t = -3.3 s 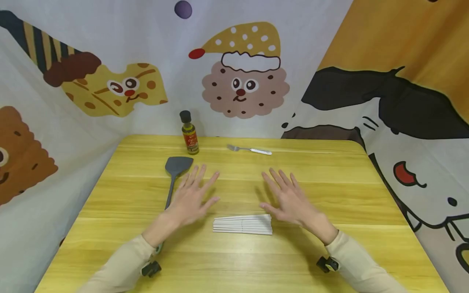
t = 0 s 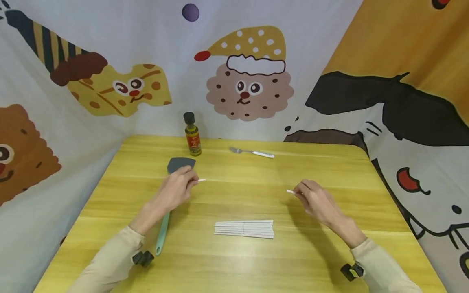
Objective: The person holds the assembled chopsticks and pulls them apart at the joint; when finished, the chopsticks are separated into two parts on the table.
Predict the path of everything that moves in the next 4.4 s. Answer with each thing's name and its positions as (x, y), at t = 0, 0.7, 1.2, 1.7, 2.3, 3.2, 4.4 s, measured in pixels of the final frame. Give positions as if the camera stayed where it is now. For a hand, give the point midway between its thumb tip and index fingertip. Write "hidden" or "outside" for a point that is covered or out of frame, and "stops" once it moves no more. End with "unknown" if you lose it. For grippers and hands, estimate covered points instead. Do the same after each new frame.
white chopstick tip half: (196, 181) (227, 157) (236, 151) (235, 159) (235, 159) (229, 160) (229, 160)
white chopstick handle half: (295, 193) (275, 159) (262, 154) (258, 160) (259, 160) (262, 161) (262, 161)
left hand: (200, 182) (228, 156) (236, 151) (236, 158) (235, 159) (228, 188) (233, 221)
right hand: (297, 194) (277, 160) (265, 154) (259, 160) (261, 160) (257, 182) (252, 219)

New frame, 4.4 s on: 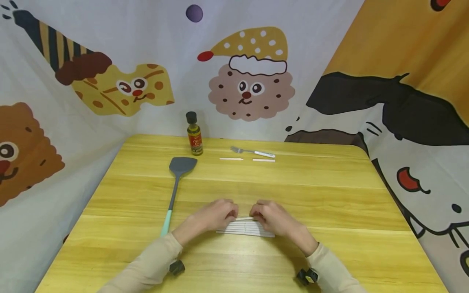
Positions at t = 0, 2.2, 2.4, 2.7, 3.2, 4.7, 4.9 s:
white chopstick tip half: (234, 219) hidden hidden (203, 180) (217, 168) (234, 162) (234, 162)
white chopstick handle half: (254, 218) hidden hidden (288, 187) (280, 172) (260, 163) (260, 163)

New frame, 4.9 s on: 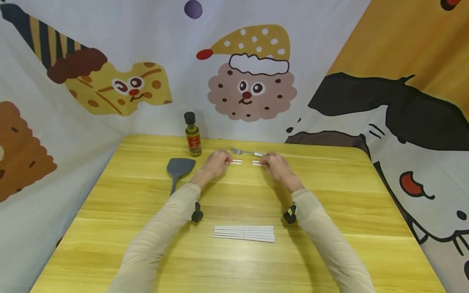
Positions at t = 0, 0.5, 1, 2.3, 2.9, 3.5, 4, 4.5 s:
white chopstick tip half: (229, 227) (229, 227) (229, 227) (233, 226) (234, 217) (230, 210) (236, 209) hidden
white chopstick handle half: (259, 227) (259, 227) (259, 227) (254, 226) (253, 217) (252, 213) (258, 214) (309, 202)
left hand: (231, 163) (229, 164) (230, 188) (236, 225) (236, 219) (232, 213) (235, 211) unknown
right hand: (262, 165) (264, 166) (261, 189) (253, 226) (253, 219) (252, 216) (261, 215) (309, 204)

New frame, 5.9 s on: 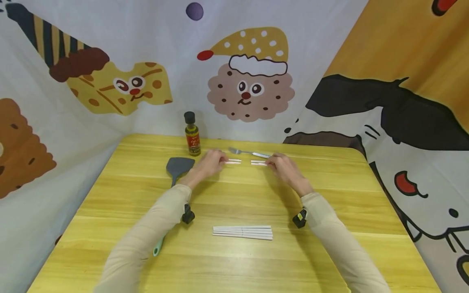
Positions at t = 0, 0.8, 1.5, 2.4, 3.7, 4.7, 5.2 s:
white chopstick tip half: (228, 227) (228, 227) (228, 227) (228, 227) (228, 227) (232, 220) (230, 216)
left hand: (226, 163) (229, 167) (230, 166) (230, 165) (232, 224) (235, 222) (229, 218)
right hand: (268, 165) (261, 167) (261, 167) (263, 168) (256, 217) stops

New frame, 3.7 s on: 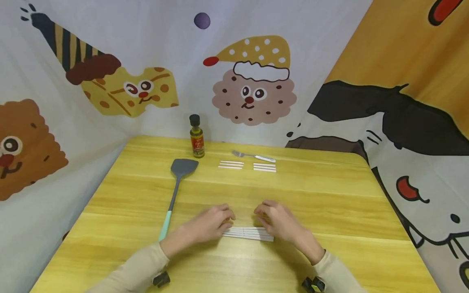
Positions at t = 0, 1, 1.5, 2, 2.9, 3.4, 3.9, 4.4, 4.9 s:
white chopstick tip half: (234, 228) (234, 219) (232, 216) (172, 185) (214, 170) (228, 168) (232, 172) stops
white chopstick handle half: (256, 229) (254, 219) (255, 218) (307, 207) (286, 183) (269, 174) (264, 174) stops
left hand: (234, 224) (237, 222) (231, 217) (173, 187) (212, 170) (223, 168) (230, 171) stops
right hand: (257, 217) (256, 220) (256, 219) (309, 208) (290, 184) (273, 176) (268, 174) (266, 173) (265, 173)

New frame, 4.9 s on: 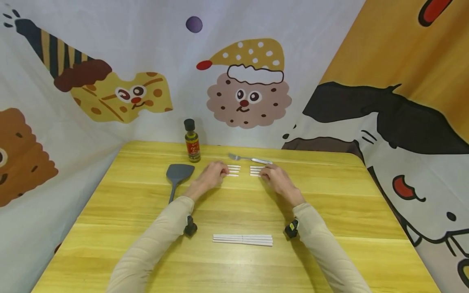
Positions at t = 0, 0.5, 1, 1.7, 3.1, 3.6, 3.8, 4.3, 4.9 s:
white chopstick tip half: (228, 235) (228, 235) (228, 235) (228, 235) hidden (214, 186) (220, 180) (226, 176) (228, 179)
white chopstick handle half: (257, 235) (257, 235) (257, 235) (257, 235) hidden (279, 196) (273, 189) (267, 178) (258, 178)
left hand: (228, 175) (227, 174) (216, 181) (233, 223) unknown
right hand: (262, 176) (262, 177) (260, 195) (250, 234) unknown

